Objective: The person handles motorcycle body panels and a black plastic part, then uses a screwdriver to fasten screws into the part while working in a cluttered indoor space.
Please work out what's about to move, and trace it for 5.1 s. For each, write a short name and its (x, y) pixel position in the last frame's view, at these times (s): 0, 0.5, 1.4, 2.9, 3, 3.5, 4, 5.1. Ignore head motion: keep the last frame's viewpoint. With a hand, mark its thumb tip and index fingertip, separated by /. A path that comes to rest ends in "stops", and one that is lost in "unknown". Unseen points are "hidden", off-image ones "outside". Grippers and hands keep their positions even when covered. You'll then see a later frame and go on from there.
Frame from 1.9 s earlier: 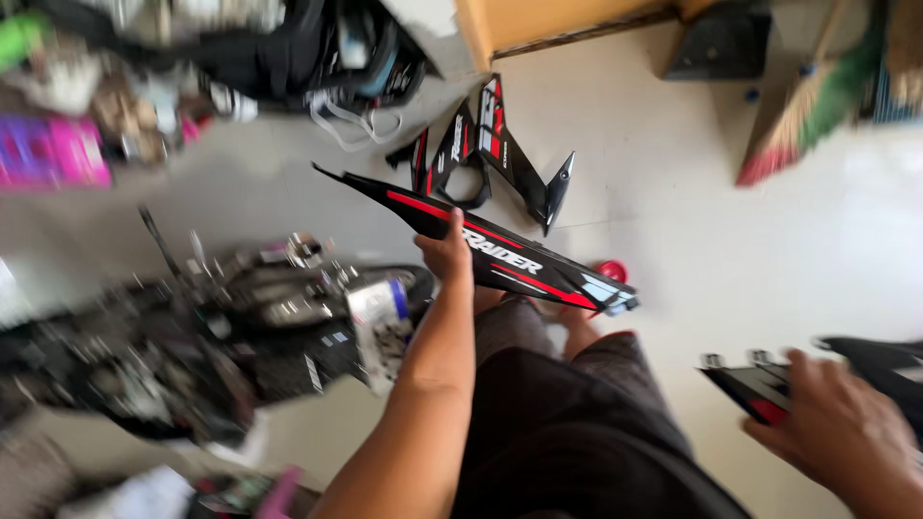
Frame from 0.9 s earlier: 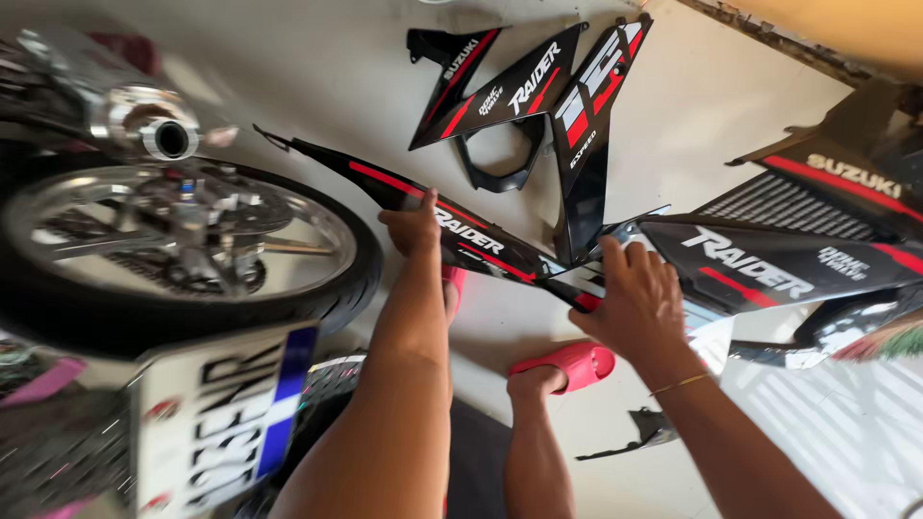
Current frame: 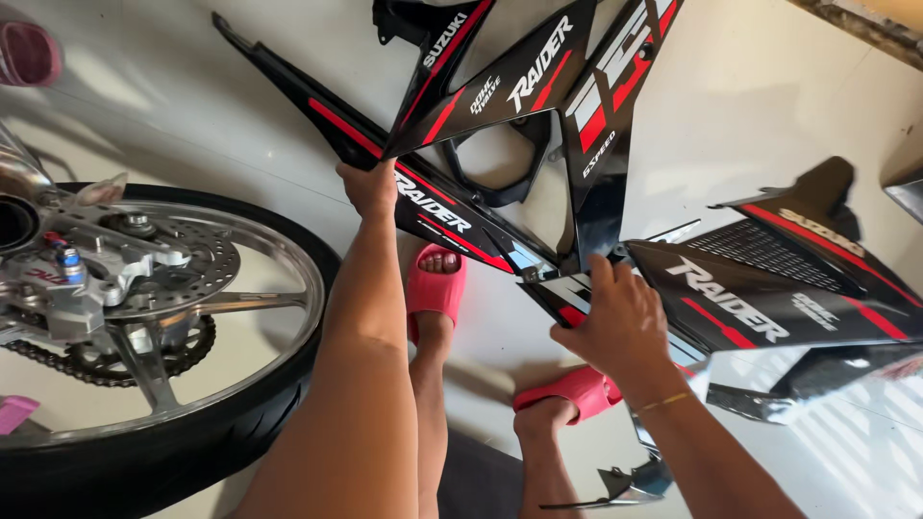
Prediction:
slim black Raider side panel: (401, 187) (416, 177) (495, 466) hidden hidden hidden hidden hidden
large black fairing with mesh vent: (750, 296) (800, 339) outside hidden hidden hidden hidden outside
left hand: (394, 142)/(351, 158) (453, 190)/(436, 199) (668, 490)/(647, 479) unknown
right hand: (560, 329)/(595, 259) (566, 321)/(620, 264) outside outside outside outside outside outside

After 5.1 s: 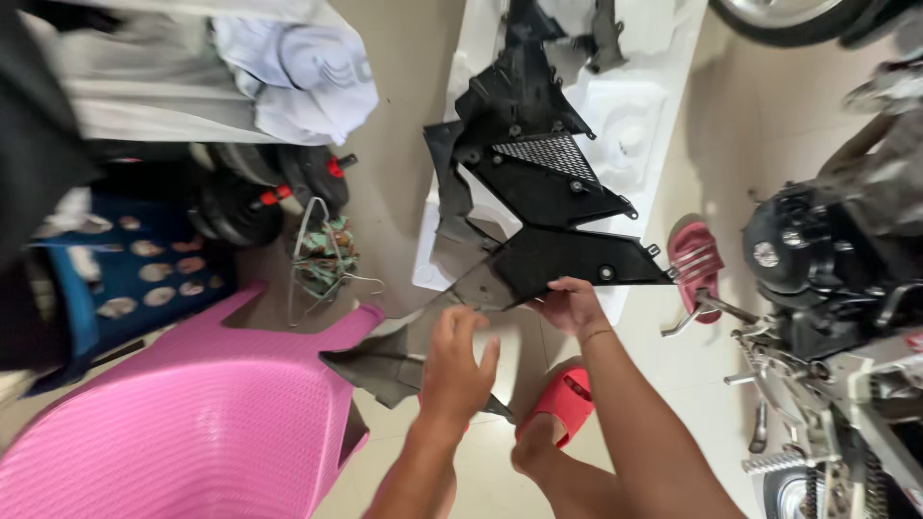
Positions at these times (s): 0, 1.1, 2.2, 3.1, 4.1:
large black fairing with mesh vent: (512, 231) (551, 234) stops
left hand: (495, 337)/(482, 317) (683, 436)/(664, 387) outside outside outside
right hand: (555, 285)/(533, 268) (728, 325)/(719, 315) unknown

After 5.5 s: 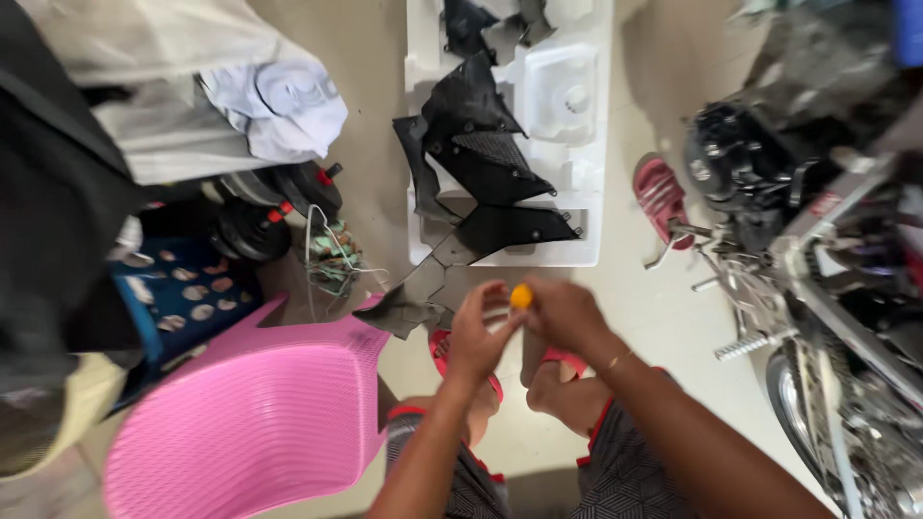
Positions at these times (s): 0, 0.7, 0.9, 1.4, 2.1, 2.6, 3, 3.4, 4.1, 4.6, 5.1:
stubby red and yellow screwdriver: (521, 297) (526, 155) (523, 156) (529, 144) outside outside outside outside outside outside outside
left hand: (520, 308)/(500, 284) (506, 193)/(499, 182) (507, 190)/(501, 180) (531, 159)/(529, 148) (850, 39)/outside outside outside outside outside outside outside
right hand: (520, 307)/(521, 289) (516, 163)/(527, 162) (513, 156)/(527, 164) (527, 149)/(526, 140) outside outside unknown

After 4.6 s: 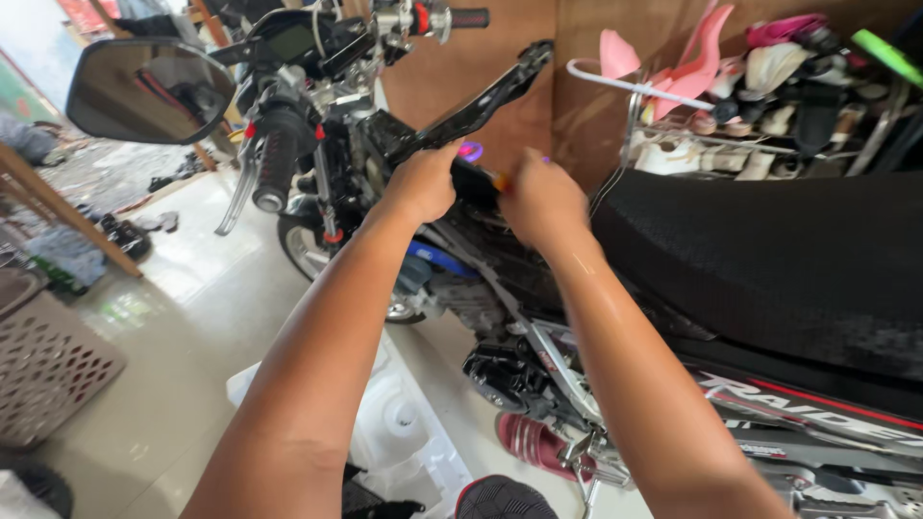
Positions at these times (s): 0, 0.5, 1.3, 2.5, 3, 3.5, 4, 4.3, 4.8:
large black fairing with mesh vent: (368, 497) (368, 497) (368, 497) (368, 497) (368, 497) (368, 497) (368, 497) (368, 497) outside
glossy black compartment lid: (483, 101) (478, 115) (479, 114) (486, 119) (479, 116) (491, 124) hidden hidden hidden
stubby red and yellow screwdriver: (503, 183) (472, 181) (462, 166) (470, 170) (467, 166) (480, 181) (432, 394) (467, 440) (446, 420)
left hand: (442, 178)/(460, 134) (435, 177)/(450, 142) (432, 170)/(450, 138) (438, 169)/(450, 150) (433, 172)/(448, 145) (439, 178)/(442, 164) (372, 312)/(363, 285) outside outside
right hand: (512, 197)/(521, 179) (487, 172)/(502, 160) (483, 181)/(485, 182) (501, 192)/(487, 195) (487, 184)/(486, 177) (481, 193)/(497, 166) (428, 404)/(455, 388) (461, 443)/(464, 432) (381, 427)/(389, 430)

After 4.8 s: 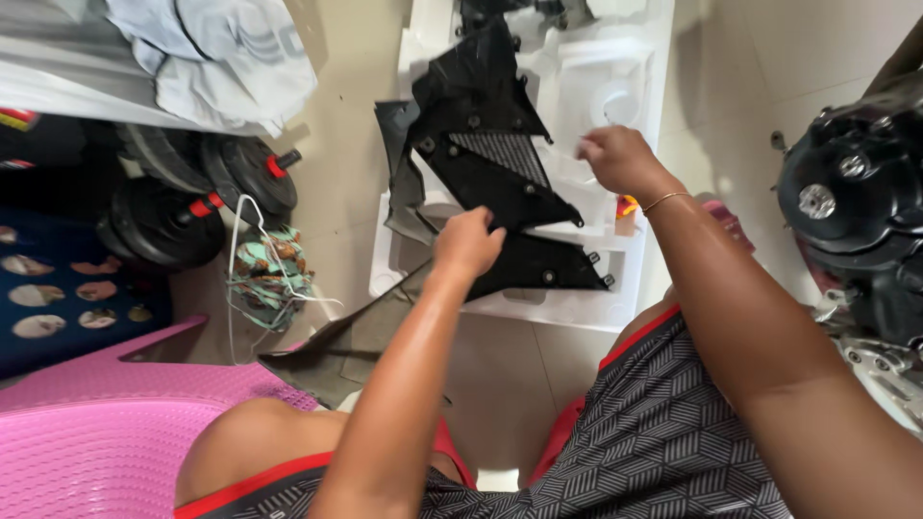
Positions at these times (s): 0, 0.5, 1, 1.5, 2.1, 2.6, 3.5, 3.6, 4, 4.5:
large black fairing with mesh vent: (483, 195) (472, 183) (469, 182) (470, 183) (468, 184) (471, 186) (469, 186) (470, 186) (472, 184) (475, 179)
small metal hex key: (580, 150) (542, 158) (536, 166) (533, 177) (535, 181) (530, 188) (535, 183) (538, 183) (543, 179) (537, 169)
left hand: (500, 230)/(486, 215) (525, 192)/(522, 177) (522, 184)/(516, 181) (525, 190)/(519, 177) (531, 187)/(520, 186) (528, 188)/(521, 190) (533, 187)/(523, 189) (533, 187)/(523, 189) (536, 188)/(526, 188) (539, 181)/(528, 183)
right hand: (585, 147)/(583, 156) (552, 144)/(545, 157) (543, 171)/(547, 177) (541, 178)/(546, 183) (540, 190)/(545, 195) (535, 195)/(543, 200) (536, 190)/(543, 207) (540, 189)/(542, 207) (551, 185)/(561, 193) (551, 174)/(558, 179)

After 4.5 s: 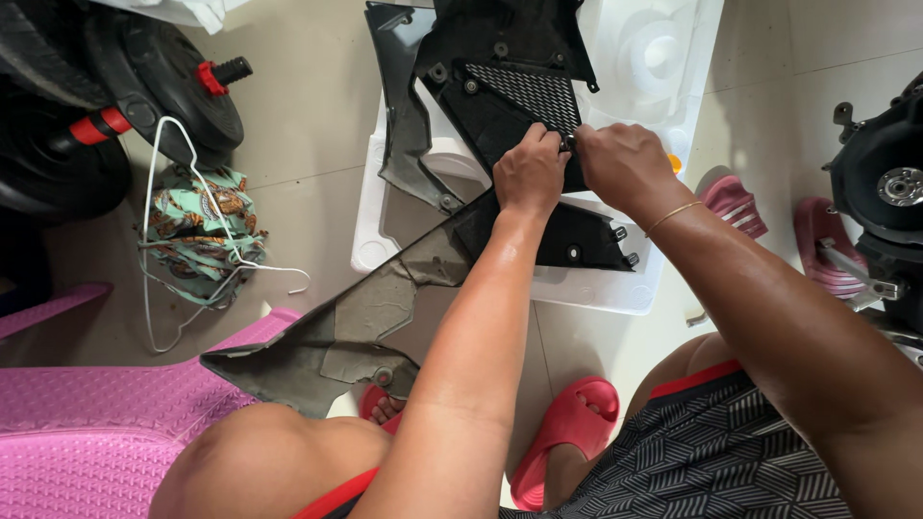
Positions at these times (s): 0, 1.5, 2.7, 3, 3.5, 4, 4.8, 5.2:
large black fairing with mesh vent: (490, 141) (472, 154) (474, 154) (477, 153) (482, 150) stops
small metal hex key: (570, 138) (552, 149) (557, 140) (536, 151) hidden hidden (569, 160) (595, 137)
left hand: (568, 154)/(554, 153) (549, 165)/(535, 160) (548, 161)/(542, 161) (550, 162)/(550, 154) (547, 162)/(550, 164) (546, 165)/(544, 164) (547, 177)/(558, 146) (563, 178)/(573, 145)
right hand: (587, 148)/(593, 155) (579, 157)/(566, 151) (557, 138)/(562, 125) (551, 158)/(536, 150) (544, 167)/(537, 153) (536, 149)/(550, 160) (564, 181)/(570, 179) (606, 139)/(625, 148)

